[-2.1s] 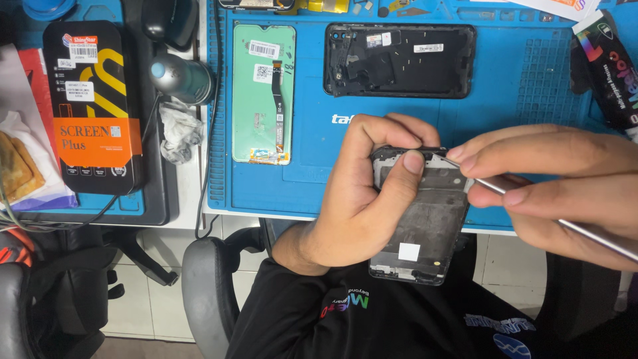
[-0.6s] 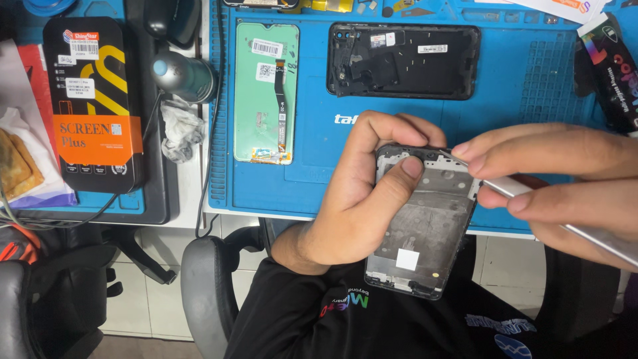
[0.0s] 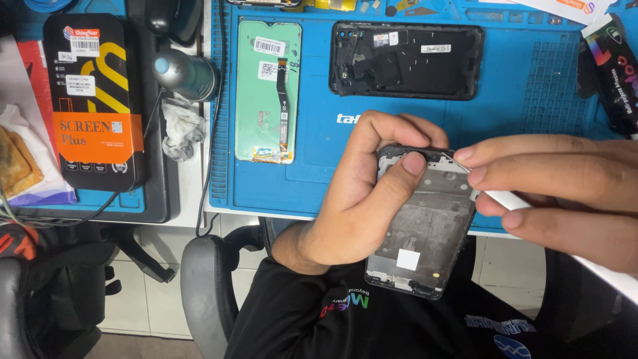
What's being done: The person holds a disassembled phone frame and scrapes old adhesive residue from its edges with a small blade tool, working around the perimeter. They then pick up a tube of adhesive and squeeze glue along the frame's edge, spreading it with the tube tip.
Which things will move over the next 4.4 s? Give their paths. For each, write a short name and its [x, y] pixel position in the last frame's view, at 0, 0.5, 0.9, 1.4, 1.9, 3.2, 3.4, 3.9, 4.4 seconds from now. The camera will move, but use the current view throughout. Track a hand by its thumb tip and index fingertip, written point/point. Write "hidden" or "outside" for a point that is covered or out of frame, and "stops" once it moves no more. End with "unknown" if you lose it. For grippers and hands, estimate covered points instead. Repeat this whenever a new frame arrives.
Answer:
gray phone frame: [422, 221] [422, 221] [424, 221] [425, 223] [422, 216] [420, 210] [421, 213] [418, 205] [421, 205]
metal tweezers: [548, 227] [548, 214] [547, 166] [553, 136] [572, 207] [486, 116] [473, 126] [502, 206] [519, 199]
left hand: [419, 164]/[416, 154] [418, 163]/[416, 153] [419, 171]/[416, 155] [435, 174]/[432, 170] [433, 156]/[432, 158] [440, 162]/[436, 158] [446, 168]/[438, 169] [424, 149]/[421, 154] [421, 162]/[423, 138]
right hand: [497, 212]/[497, 202] [517, 207]/[504, 189] [528, 177]/[543, 150] [534, 141]/[551, 118] [481, 165]/[485, 144] [469, 161]/[469, 107] [467, 170]/[473, 114] [450, 185]/[440, 142] [452, 163]/[459, 138]

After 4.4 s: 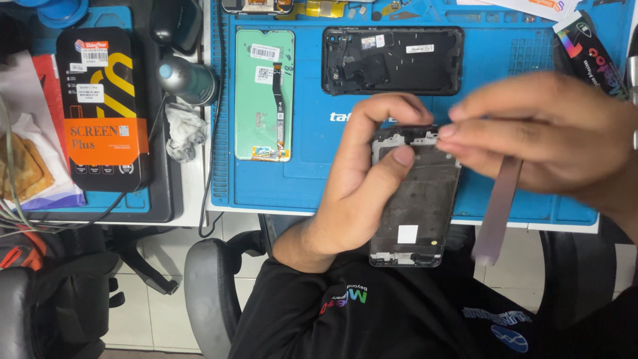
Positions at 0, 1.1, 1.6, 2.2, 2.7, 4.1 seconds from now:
metal tweezers: [505, 184] [466, 177] [464, 176] [493, 134] [548, 123] [507, 82]
left hand: [412, 154]/[412, 131] [404, 150]/[403, 141] [410, 149]/[405, 144] [416, 146]/[407, 144] [412, 152]/[407, 153] [414, 152]/[403, 148]
right hand: [442, 154]/[445, 130] [439, 164]/[441, 138] [441, 161]/[446, 143] [464, 139]/[443, 114] [573, 147]/[550, 139] [461, 145]/[444, 147]

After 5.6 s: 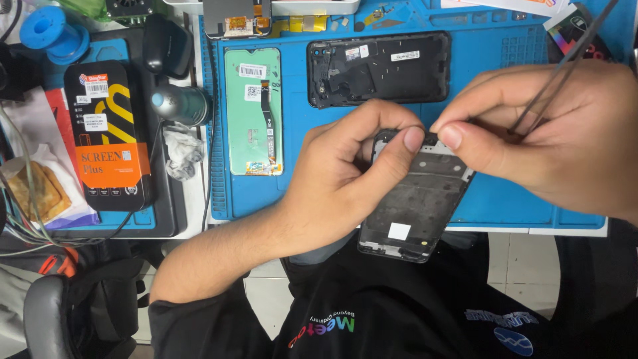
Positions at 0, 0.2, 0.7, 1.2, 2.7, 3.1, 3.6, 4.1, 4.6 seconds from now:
gray phone frame: [413, 195] [415, 200] [417, 199] [413, 149] [426, 163] stops
metal tweezers: [558, 75] [547, 76] [527, 62] [490, 73] hidden [532, 104] stops
black adhesive tube: [576, 38] [576, 38] [576, 38] [576, 38] hidden [611, 92] [560, 161] [468, 287] [462, 289]
left hand: [413, 142]/[416, 140] [409, 141]/[413, 146] [399, 129]/[406, 138] [375, 97]/[388, 105] [356, 166]/[347, 109] [309, 130]/[307, 100] [350, 184]/[356, 137] [385, 263]/[399, 247] [383, 246]/[385, 218]
right hand: [450, 134]/[443, 131] [451, 134]/[439, 133] [448, 119]/[431, 120] [446, 154]/[435, 140] [561, 78]/[555, 80] [565, 87]/[580, 95] [570, 105]/[590, 93] [441, 281]/[453, 256] [437, 282]/[444, 253]

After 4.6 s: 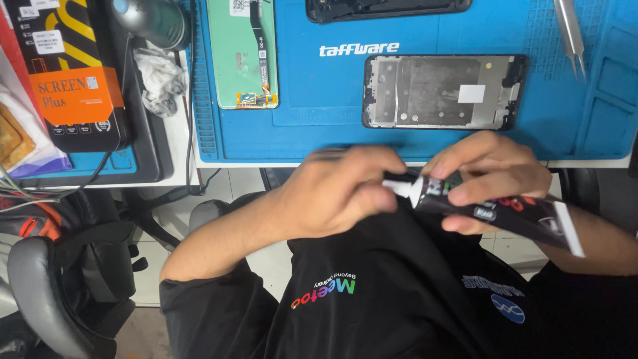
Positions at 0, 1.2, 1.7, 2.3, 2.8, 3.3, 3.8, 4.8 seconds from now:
black adhesive tube: [495, 209] [510, 154] [532, 144] [542, 55] [501, 57] [503, 60] [499, 60] [477, 64]
small white tube cap: [396, 187] [285, 30] stops
left hand: [388, 190]/[390, 161] [400, 165]/[396, 157] [378, 140]/[379, 149] [199, 50]/[204, 92] [207, 89]/[211, 96] [368, 158]/[372, 113] [367, 152]/[374, 106] [361, 168]/[380, 131]
right hand: [444, 225]/[454, 194] [470, 171]/[455, 140] [501, 158]/[477, 131] [532, 58]/[503, 36] [457, 88]/[444, 57] [473, 87]/[457, 60] [466, 91]/[452, 67] [434, 100]/[422, 70]

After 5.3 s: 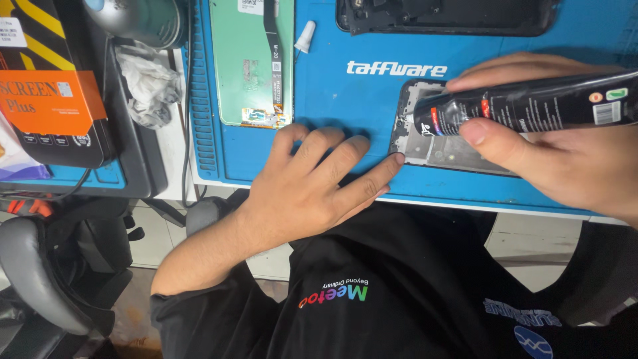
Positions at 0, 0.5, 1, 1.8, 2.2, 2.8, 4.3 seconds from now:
black adhesive tube: [526, 105] [526, 105] [528, 103] [535, 94] [529, 107] [529, 105] [250, 187]
right hand: [465, 130]/[457, 93] [468, 128]/[455, 94] [472, 124]/[459, 94] [481, 118]/[469, 86] [471, 130]/[461, 98] [470, 130]/[460, 98] unknown

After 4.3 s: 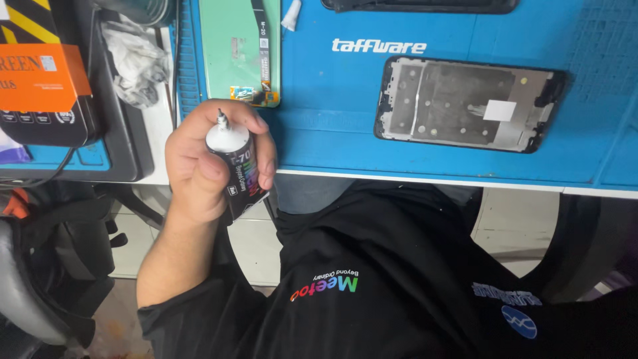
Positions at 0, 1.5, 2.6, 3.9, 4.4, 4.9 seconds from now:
black adhesive tube: [239, 170] [238, 175] [237, 172] [236, 173] [240, 158] [345, 211]
left hand: [210, 170]/[256, 126] [217, 192]/[257, 148] [214, 188]/[256, 145] [213, 185]/[256, 144] [217, 154]/[258, 120] [281, 201]/[323, 161]

